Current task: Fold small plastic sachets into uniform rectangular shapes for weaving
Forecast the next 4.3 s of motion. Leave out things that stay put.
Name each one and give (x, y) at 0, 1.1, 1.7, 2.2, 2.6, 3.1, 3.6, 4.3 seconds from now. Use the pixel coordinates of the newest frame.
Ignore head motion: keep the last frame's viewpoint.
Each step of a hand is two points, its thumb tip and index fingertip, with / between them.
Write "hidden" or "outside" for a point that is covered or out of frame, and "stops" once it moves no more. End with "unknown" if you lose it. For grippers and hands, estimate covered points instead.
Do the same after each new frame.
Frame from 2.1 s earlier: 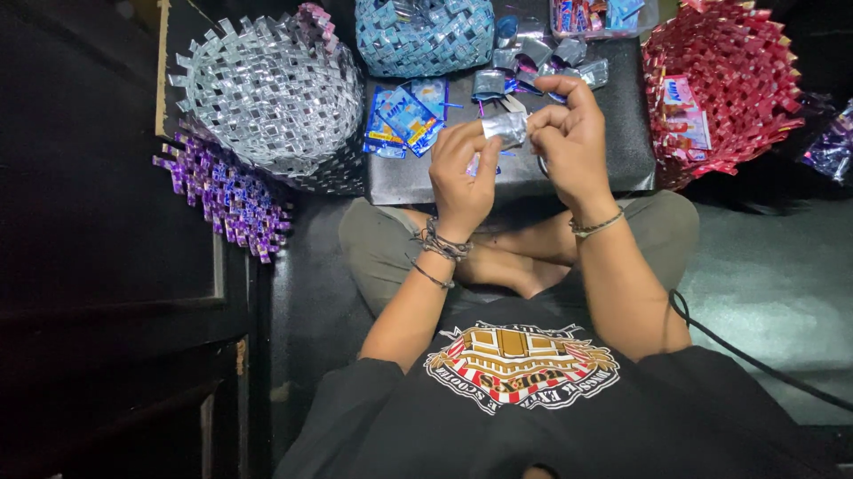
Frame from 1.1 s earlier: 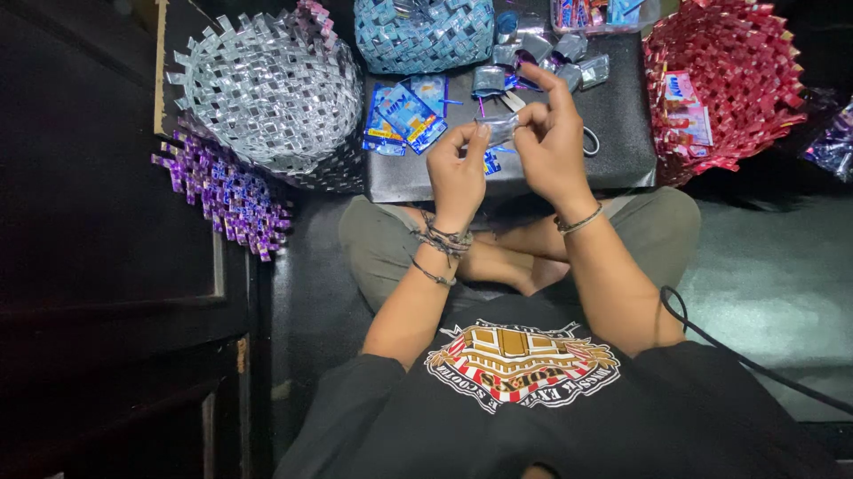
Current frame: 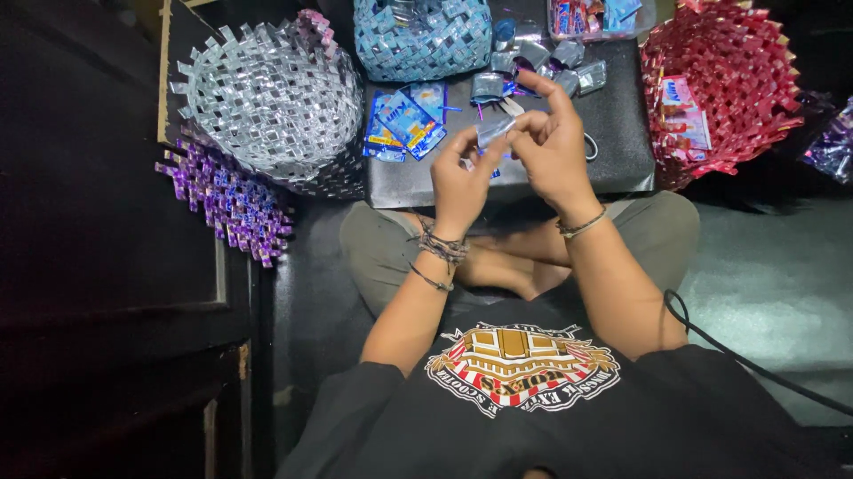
silver sachet with blue inside: (496, 132) (512, 128) (507, 134) (515, 140) (517, 141) (515, 140) (518, 130) (519, 125)
left hand: (501, 140)/(497, 139) (510, 156)/(511, 154) (498, 128)/(505, 118) (516, 136)/(522, 125) (512, 135)/(499, 135) (520, 144)/(524, 129) (498, 129)/(513, 119) (514, 127)/(504, 95)
right hand: (508, 133)/(519, 78) (526, 125)/(543, 93) (527, 136)/(547, 93) (539, 143)/(535, 95) (527, 141)/(533, 98) (541, 144)/(531, 107) (522, 134)/(530, 102) (518, 130)/(533, 119)

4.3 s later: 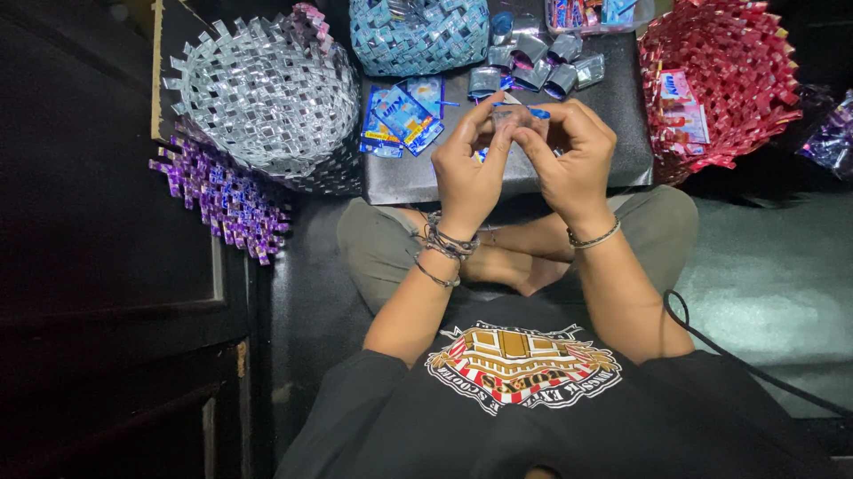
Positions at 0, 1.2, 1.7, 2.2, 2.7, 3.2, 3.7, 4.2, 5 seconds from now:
silver sachet with blue inside: (514, 120) (500, 166) (483, 151) (505, 85) (497, 95) (507, 67) stops
silver folded sachet: (485, 80) (485, 80) (485, 80) (485, 80) (485, 80) (459, 97) (462, 94) (432, 94) (432, 94)
left hand: (509, 122)/(499, 90) (493, 158)/(494, 156) (482, 140)/(488, 135) (427, 138)/(432, 126) (433, 142)/(438, 132) stops
right hand: (513, 125)/(529, 113) (504, 154)/(505, 156) (522, 127)/(512, 132) (548, 77)/(547, 77) (527, 84)/(527, 68) (476, 114)/(469, 90) (492, 106)/(487, 92) (474, 102)/(480, 88) (479, 113)/(476, 77)

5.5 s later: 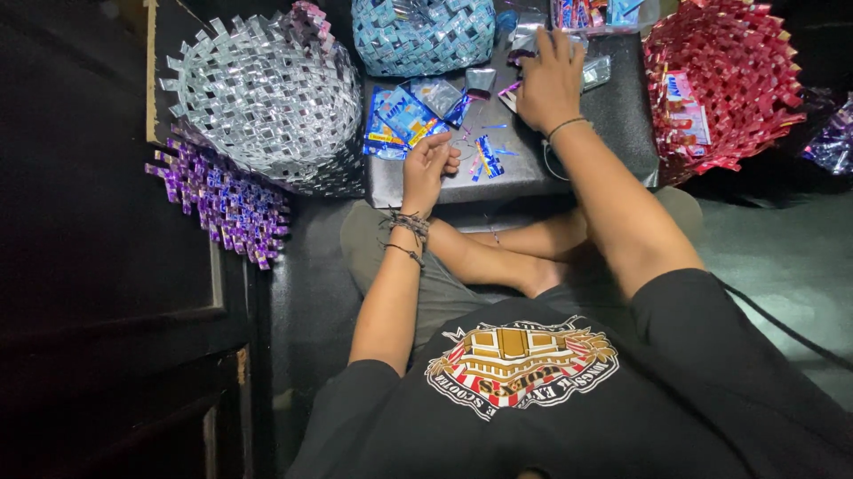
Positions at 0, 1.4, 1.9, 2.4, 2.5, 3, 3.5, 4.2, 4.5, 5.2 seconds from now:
silver folded sachet: (522, 51) (498, 72) stops
silver sachet with purple inside: (512, 96) (494, 106) (495, 106) (495, 106) (495, 106) (495, 106) (495, 106) (495, 106) (495, 106) hidden
left hand: (446, 144)/(450, 136) (447, 146)/(451, 138) (447, 147)/(452, 138) (448, 146)/(451, 138) (447, 146)/(450, 138) (448, 145)/(452, 138) (449, 147)/(453, 140) (463, 155)/(460, 140) (497, 173)/(492, 147) (495, 169)/(488, 132)
right hand: (524, 85)/(523, 61) (500, 145)/(486, 126) (510, 114)/(527, 70) (511, 64)/(524, 29) (505, 56)/(518, 29) (519, 65)/(531, 28) (588, 77)/(600, 46) (578, 107)/(593, 75) (540, 157)/(547, 125) (450, 120)/(443, 114)

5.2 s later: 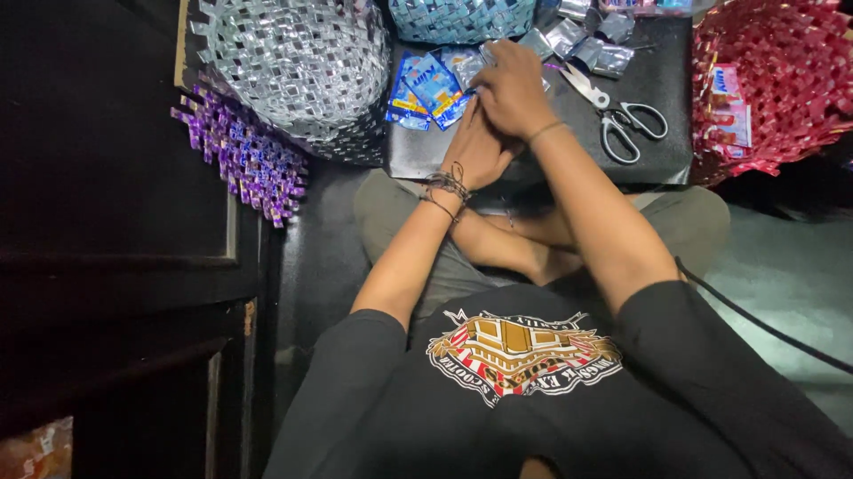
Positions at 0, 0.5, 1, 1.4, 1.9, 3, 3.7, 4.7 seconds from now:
silver folded sachet: (534, 44) (545, 36) stops
silver foil sachet: (585, 55) (585, 55) (585, 55) (618, 60) hidden (567, 122) (554, 132) (560, 124)
left hand: (521, 146)/(518, 106) (522, 147)/(507, 107) (505, 127)/(498, 91) (518, 137)/(504, 96) (518, 151)/(501, 109) (540, 113)/(529, 91) (523, 109)/(529, 96) (532, 120)/(531, 113)
right hand: (480, 89)/(473, 83) (501, 80)/(508, 54) (522, 106)/(516, 86) (598, 74)/(621, 48) (613, 70)/(614, 51) (550, 111)/(558, 107) (539, 114)/(540, 125) (538, 120)/(546, 123)

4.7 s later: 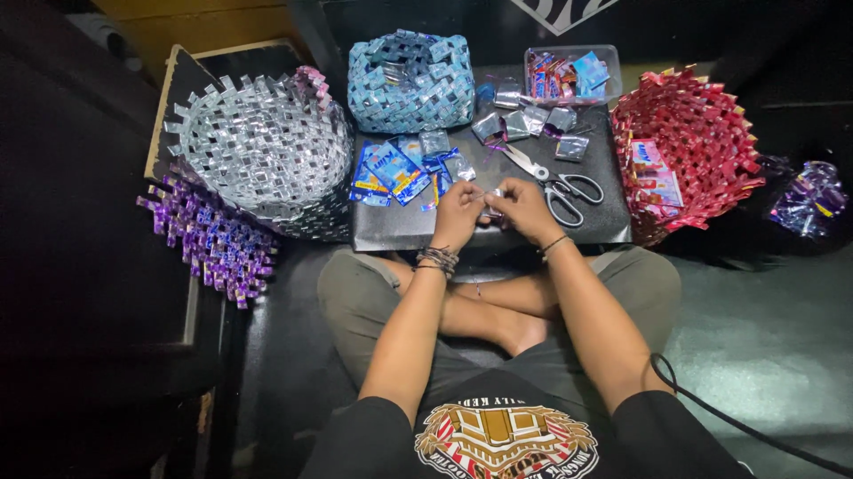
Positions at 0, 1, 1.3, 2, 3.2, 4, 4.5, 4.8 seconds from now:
silver foil sachet: (490, 201) (489, 205) (489, 196) (488, 200) (487, 193) (489, 201) (491, 204) (503, 177)
left hand: (482, 198)/(481, 192) (479, 198)/(488, 191) (475, 195)/(482, 181) (473, 187)/(484, 188) (470, 189)/(479, 181) (485, 195)/(485, 193) (483, 187)/(485, 196) (494, 168)/(497, 168)
right hand: (487, 197)/(495, 200) (491, 199)/(490, 192) (496, 190)/(493, 183) (500, 196)/(493, 188) (499, 190)/(493, 185) (493, 191)/(493, 195) (495, 184)/(497, 184) (509, 163)/(512, 168)

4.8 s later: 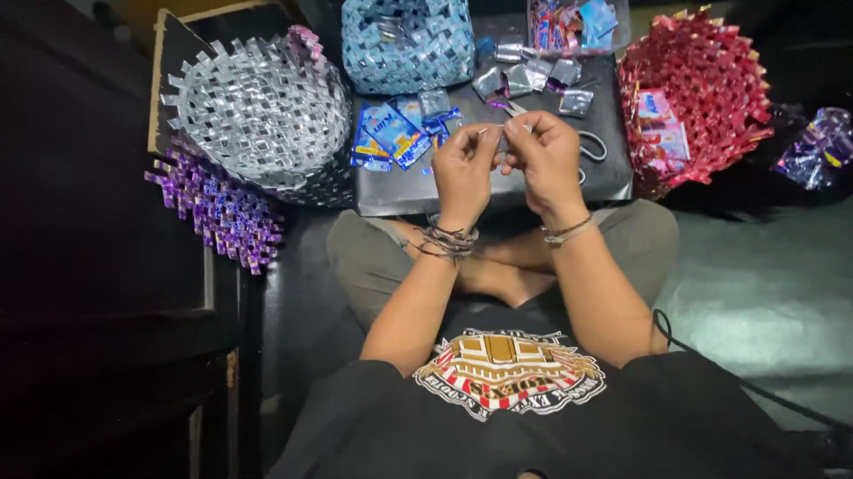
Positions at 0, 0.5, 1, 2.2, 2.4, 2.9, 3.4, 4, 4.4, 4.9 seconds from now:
silver foil sachet: (503, 138) (481, 195) (487, 192) (501, 173) (502, 178) (498, 185) (489, 185) (495, 180) (493, 182) (488, 172)
left hand: (493, 130)/(496, 129) (468, 191)/(472, 189) (476, 183)/(478, 180) (484, 165)/(493, 176) (487, 169)/(491, 172) (487, 177)/(491, 180) (472, 175)/(480, 176) (488, 171)/(488, 173) (488, 173)/(488, 177) (469, 162)/(484, 169)
right hand: (509, 123)/(512, 128) (487, 185)/(488, 184) (493, 180)/(495, 182) (513, 168)/(509, 171) (509, 172)/(506, 173) (501, 173)/(501, 180) (504, 168)/(503, 174) (502, 169)/(501, 172) (504, 170)/(502, 176) (500, 156)/(499, 173)

